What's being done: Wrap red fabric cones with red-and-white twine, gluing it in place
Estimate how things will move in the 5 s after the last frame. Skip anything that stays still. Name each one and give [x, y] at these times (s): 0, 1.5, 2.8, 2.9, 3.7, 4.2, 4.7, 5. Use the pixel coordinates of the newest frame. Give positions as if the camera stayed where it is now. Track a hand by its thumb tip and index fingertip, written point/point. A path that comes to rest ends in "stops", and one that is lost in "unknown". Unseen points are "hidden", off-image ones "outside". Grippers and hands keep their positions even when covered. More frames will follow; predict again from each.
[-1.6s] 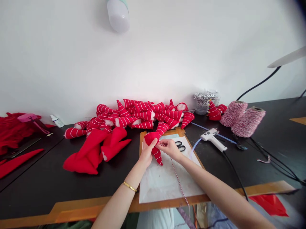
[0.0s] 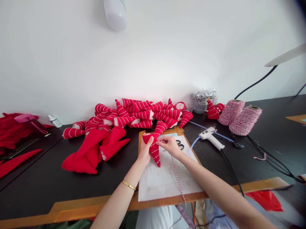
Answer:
red-and-white twine strand: [176, 176] [172, 173] [176, 177] [171, 175] [168, 177] [169, 178] [168, 175] [167, 174]
left hand: [152, 136]/[150, 134] [146, 136]/[155, 137] stops
right hand: [155, 142]/[158, 144] [157, 142]/[159, 145] [158, 141]/[162, 142] [160, 140]/[160, 140] [160, 139]/[164, 142] [158, 139]/[163, 142] [159, 138]/[164, 142] [158, 139]/[160, 142]

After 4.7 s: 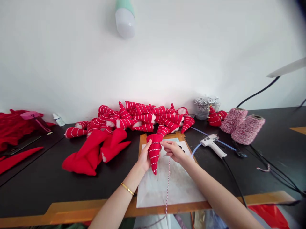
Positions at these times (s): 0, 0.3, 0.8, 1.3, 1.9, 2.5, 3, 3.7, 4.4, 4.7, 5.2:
stuffed red fabric cone: [154, 151] [154, 150] [154, 150] [156, 150] [154, 151] [155, 153] [154, 151] [153, 151] [161, 149] [163, 147] [160, 149]
red-and-white twine strand: [168, 181] [167, 180] [168, 181] [167, 179] [175, 181] [175, 181] [176, 180] [177, 180] [176, 181] [177, 181] [176, 179]
left hand: [151, 139]/[157, 142] [149, 138]/[157, 142] [150, 138]/[158, 141] [162, 145]/[154, 138] [155, 143]/[158, 142] [162, 145]/[158, 142] [156, 142]/[159, 143] [154, 141]/[157, 143] [162, 147]/[160, 139] [164, 149]/[161, 139] [160, 146]/[157, 138]
right hand: [161, 142]/[165, 146] [160, 143]/[161, 146] [161, 142]/[164, 145] [160, 142]/[162, 143] [163, 141]/[161, 138] [161, 142]/[160, 140] [163, 140]/[163, 141] [164, 140]/[162, 137] [167, 136]/[168, 138] stops

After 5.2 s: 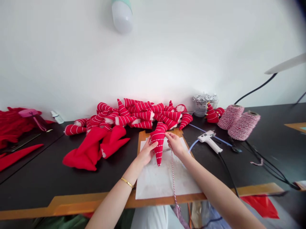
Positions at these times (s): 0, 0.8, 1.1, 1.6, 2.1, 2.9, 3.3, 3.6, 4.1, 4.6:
stuffed red fabric cone: [158, 146] [167, 146] [154, 157] [155, 158] [153, 158] [159, 155] stops
red-and-white twine strand: [173, 174] [171, 182] [171, 180] [174, 177] [174, 178] [173, 180] [172, 178] [172, 178] [172, 178] [172, 175]
right hand: [165, 133]/[165, 136] [164, 134]/[163, 138] [157, 139]/[157, 143] [159, 139]/[159, 140] [159, 141]/[158, 143] [157, 143]/[156, 144] [158, 141]/[156, 141] [158, 141]/[158, 142] [159, 140]/[158, 141] [159, 140]/[160, 140]

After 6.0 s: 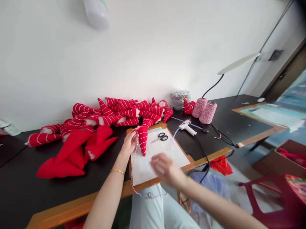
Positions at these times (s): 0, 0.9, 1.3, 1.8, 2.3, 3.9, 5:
black-handled scissors: [161, 137] [157, 145] [149, 147] [147, 146] [145, 145] [165, 136] hidden
white hot glue gun: [186, 127] [186, 127] [186, 127] [186, 127] [186, 127] [180, 118] [159, 134]
right hand: [153, 166]/[149, 164] [155, 148]/[157, 149] [144, 149]/[151, 154] [143, 149]/[149, 154] [141, 148]/[149, 150] [175, 122]/[175, 125] [155, 138]/[158, 145]

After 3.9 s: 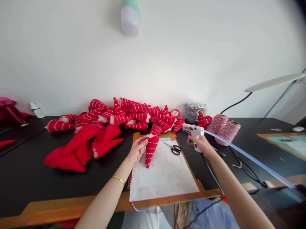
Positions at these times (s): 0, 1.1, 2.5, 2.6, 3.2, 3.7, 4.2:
white hot glue gun: [195, 132] [168, 145] stops
right hand: [187, 136]/[187, 139] [163, 150]/[164, 158] [163, 149]/[168, 159] [163, 149]/[167, 159] [162, 148]/[167, 157] [162, 149]/[165, 157] [162, 148]/[165, 156]

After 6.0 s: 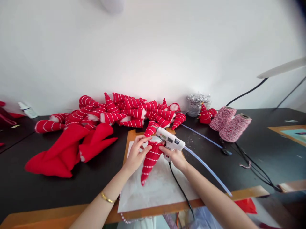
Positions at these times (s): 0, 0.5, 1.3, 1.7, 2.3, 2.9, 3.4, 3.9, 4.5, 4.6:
stuffed red fabric cone: [151, 160] [153, 165] [146, 158] [147, 159] [147, 159] [146, 159] [147, 158] [145, 160] stops
white hot glue gun: [171, 141] [168, 142] [162, 147] stops
left hand: [151, 146]/[152, 140] [152, 146]/[152, 148] [143, 140]/[144, 142] [143, 140]/[145, 142] [143, 140]/[144, 143] [142, 140]/[142, 144] stops
right hand: [159, 147]/[161, 146] [158, 146]/[161, 145] [153, 153]/[155, 150] [153, 152]/[156, 152] [153, 152]/[157, 152] [154, 151]/[157, 153] [154, 151]/[156, 153] [153, 152]/[157, 154] stops

